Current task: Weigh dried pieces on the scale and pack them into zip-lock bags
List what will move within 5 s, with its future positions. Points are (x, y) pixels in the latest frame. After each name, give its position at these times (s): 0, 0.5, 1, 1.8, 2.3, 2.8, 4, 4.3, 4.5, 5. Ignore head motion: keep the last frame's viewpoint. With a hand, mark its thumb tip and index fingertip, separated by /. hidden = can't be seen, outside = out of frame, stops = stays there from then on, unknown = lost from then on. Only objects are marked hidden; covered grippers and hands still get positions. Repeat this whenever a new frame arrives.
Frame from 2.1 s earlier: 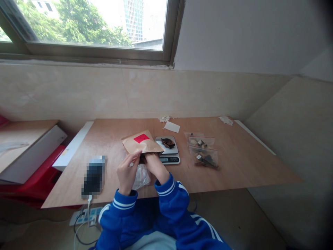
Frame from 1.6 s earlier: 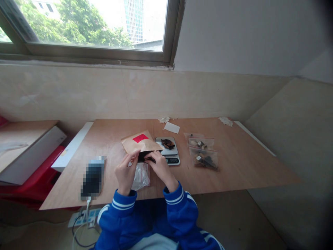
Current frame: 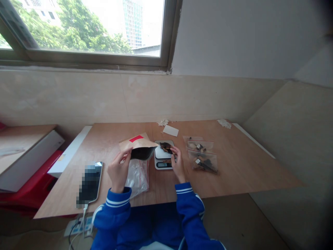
curled brown dried piece: (169, 164) (170, 175) (170, 175) (170, 175) (170, 175) (170, 175) (164, 152) stops
dark dried piece: hidden hidden hidden hidden hidden hidden hidden (163, 143) (166, 141) (168, 137)
right hand: (172, 155)/(173, 147) (173, 152)/(172, 150) (177, 153)/(178, 157) (182, 143)/(182, 145) (179, 146)/(179, 144) (174, 150)/(174, 150) (163, 155)/(162, 154) (167, 142)/(164, 139) (165, 143)/(163, 139) (167, 137)/(168, 134)

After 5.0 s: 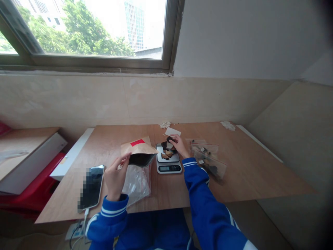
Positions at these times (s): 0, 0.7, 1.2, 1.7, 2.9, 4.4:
dark dried piece: (170, 140) (169, 144) hidden hidden (170, 147) (170, 147)
left hand: (129, 158)/(129, 153) (129, 158)/(129, 154) (129, 158)/(129, 154) (129, 159)/(129, 154) (131, 160)/(130, 154) (136, 163)/(136, 159)
right hand: (170, 140)/(170, 136) (168, 139)/(167, 142) (168, 142)/(164, 142) unknown

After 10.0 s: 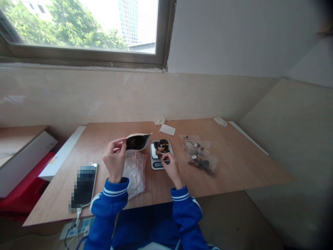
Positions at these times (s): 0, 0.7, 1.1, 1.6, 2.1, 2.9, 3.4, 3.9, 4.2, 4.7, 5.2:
brown paper pouch with red label: (135, 143) (122, 137) stops
clear zip-lock bag: (134, 174) (134, 174) (134, 174) (134, 174) (150, 163) (142, 159) (141, 160) (145, 162) (146, 164) (142, 162) (142, 162)
bunch of tan and dark dried pieces: (162, 149) (162, 149) (162, 149) (162, 149) (162, 149) (163, 148) (167, 144) (154, 151) (152, 155) (146, 156) (145, 156)
left hand: (125, 142)/(124, 140) (111, 145)/(97, 141) (141, 175)/(139, 178) (143, 172)/(142, 176) (138, 161)/(138, 167) (139, 149)/(139, 154) (139, 151)/(139, 155) (143, 152)/(144, 155) (146, 153)/(145, 157) (139, 153)/(138, 158) (138, 153)/(138, 157)
right hand: (164, 159)/(163, 160) (169, 160)/(165, 159) (172, 171)/(168, 171) (156, 174)/(154, 172) (163, 157)/(162, 160) (166, 151)/(162, 146) (168, 145)/(167, 143) (150, 150)/(149, 149) (150, 148)/(150, 143) (154, 147)/(153, 141) (154, 147)/(153, 148)

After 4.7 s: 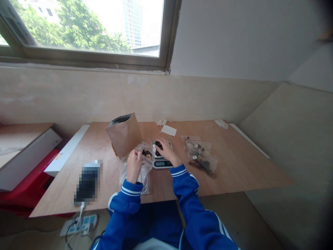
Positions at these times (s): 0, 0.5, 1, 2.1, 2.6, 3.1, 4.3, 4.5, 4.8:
clear zip-lock bag: (145, 158) (145, 157) (146, 159) (146, 158) (145, 158) (145, 159) (160, 157) (159, 159) (160, 163)
dark dried piece: (166, 141) (166, 141) hidden hidden (163, 144) (148, 151) hidden hidden hidden
bunch of tan and dark dried pieces: (147, 154) (147, 155) (148, 156) (147, 154) (146, 156) (146, 157) (159, 155) (159, 156) (163, 164)
bunch of dark dried pieces: (158, 149) (158, 148) (160, 144) (148, 151) (148, 153) hidden (157, 154) (157, 155) (159, 164)
left hand: (141, 151)/(140, 156) (140, 151)/(140, 155) (142, 151)/(141, 156) (137, 152)/(139, 158) (136, 150)/(138, 159) (138, 152)/(140, 159) (148, 153)/(150, 149) (146, 153)/(149, 152) (143, 152)/(147, 156)
right hand: (156, 146)/(154, 140) (155, 147)/(155, 147) (163, 133)/(160, 134) (156, 137)/(150, 135) (164, 143)/(162, 142) (149, 151)/(148, 154) (172, 153)/(162, 149) (173, 153)/(165, 149) (177, 155)/(170, 156)

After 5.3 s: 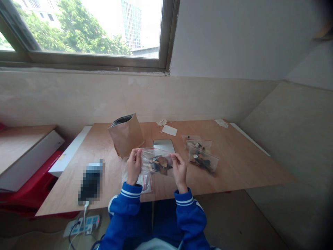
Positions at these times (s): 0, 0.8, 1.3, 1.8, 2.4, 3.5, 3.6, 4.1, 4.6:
clear zip-lock bag: (157, 162) (163, 161) (162, 162) (159, 161) (160, 161) (163, 161) (164, 162) (162, 164) (161, 166)
bunch of tan and dark dried pieces: (160, 165) (168, 164) (166, 165) (162, 164) (163, 163) (166, 163) (166, 163) (164, 165) (163, 167)
bunch of dark dried pieces: (156, 165) (163, 163) (162, 165) (158, 163) (159, 163) (161, 163) (161, 163) (160, 165) (160, 167)
left hand: (141, 151)/(143, 154) (148, 154)/(149, 155) (145, 154)/(144, 156) (145, 153)/(146, 153) (146, 153)/(146, 154) (152, 156)/(152, 156) (153, 157)/(154, 157) (152, 158)/(153, 158) (155, 160)/(155, 160)
right hand: (173, 154)/(169, 155) (182, 153)/(177, 153) (181, 154)/(176, 154) (172, 155)/(169, 153) (173, 155)/(169, 156) (176, 154)/(173, 155) (176, 154)/(172, 155) (171, 156)/(169, 157) (167, 160)/(166, 159)

